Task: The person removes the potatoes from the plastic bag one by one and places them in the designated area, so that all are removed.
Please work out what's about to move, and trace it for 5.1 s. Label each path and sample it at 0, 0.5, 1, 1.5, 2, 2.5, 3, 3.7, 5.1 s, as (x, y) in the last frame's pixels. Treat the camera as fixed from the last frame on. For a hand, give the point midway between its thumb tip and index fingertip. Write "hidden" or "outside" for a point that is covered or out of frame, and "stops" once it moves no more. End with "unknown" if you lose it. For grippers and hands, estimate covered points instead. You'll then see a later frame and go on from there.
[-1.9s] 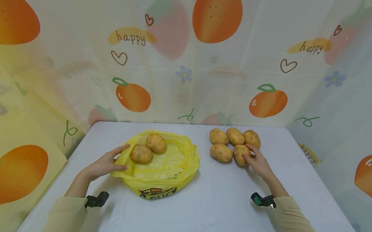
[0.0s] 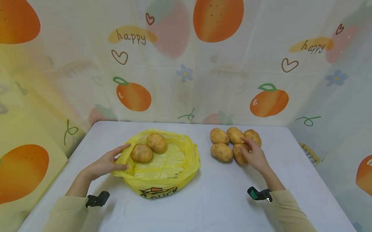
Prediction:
left hand: (127, 155) (127, 155) (127, 157) (127, 158) (127, 158) (127, 159) (128, 160) stops
right hand: (236, 142) (222, 137) (201, 134) (181, 133) (162, 135) (153, 139) (145, 146) (143, 152) (140, 156)

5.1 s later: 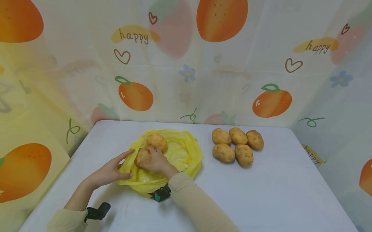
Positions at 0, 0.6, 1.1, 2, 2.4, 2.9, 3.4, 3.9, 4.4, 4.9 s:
potato with gray patches: (145, 158) (145, 158) (147, 155) (162, 150) (172, 151) (187, 154) (203, 161) (218, 163) (225, 168) (227, 170)
right hand: (142, 155) (143, 155) (146, 152) (160, 147) (170, 148) (186, 152) (201, 160) (217, 162) (224, 166) (225, 169)

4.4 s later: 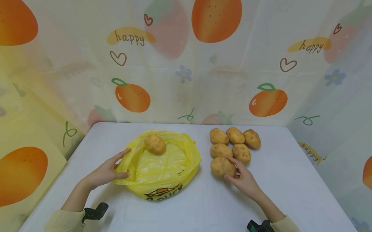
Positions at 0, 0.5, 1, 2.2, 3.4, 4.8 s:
right hand: (221, 166) (223, 168) (225, 168) (227, 167) (218, 155) (178, 140)

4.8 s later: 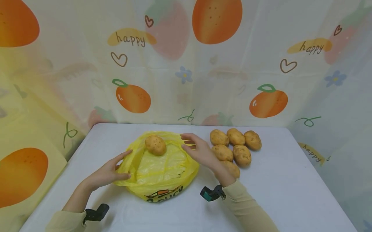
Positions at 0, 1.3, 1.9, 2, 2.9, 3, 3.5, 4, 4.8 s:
smooth golden oval potato: (155, 145) (155, 145) (156, 145) (155, 145) (155, 144) (155, 144) (155, 145) (155, 143) (164, 141)
right hand: (178, 141) (159, 136) (158, 140) (158, 140) (156, 143) (157, 143) (155, 144) (153, 142) (161, 140)

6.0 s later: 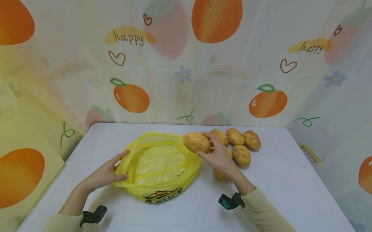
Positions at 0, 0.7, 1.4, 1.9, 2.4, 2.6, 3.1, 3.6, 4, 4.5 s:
smooth golden oval potato: (197, 143) (222, 152) (247, 163) (254, 170) (253, 176) stops
right hand: (196, 142) (221, 152) (245, 163) (252, 168) (252, 173) stops

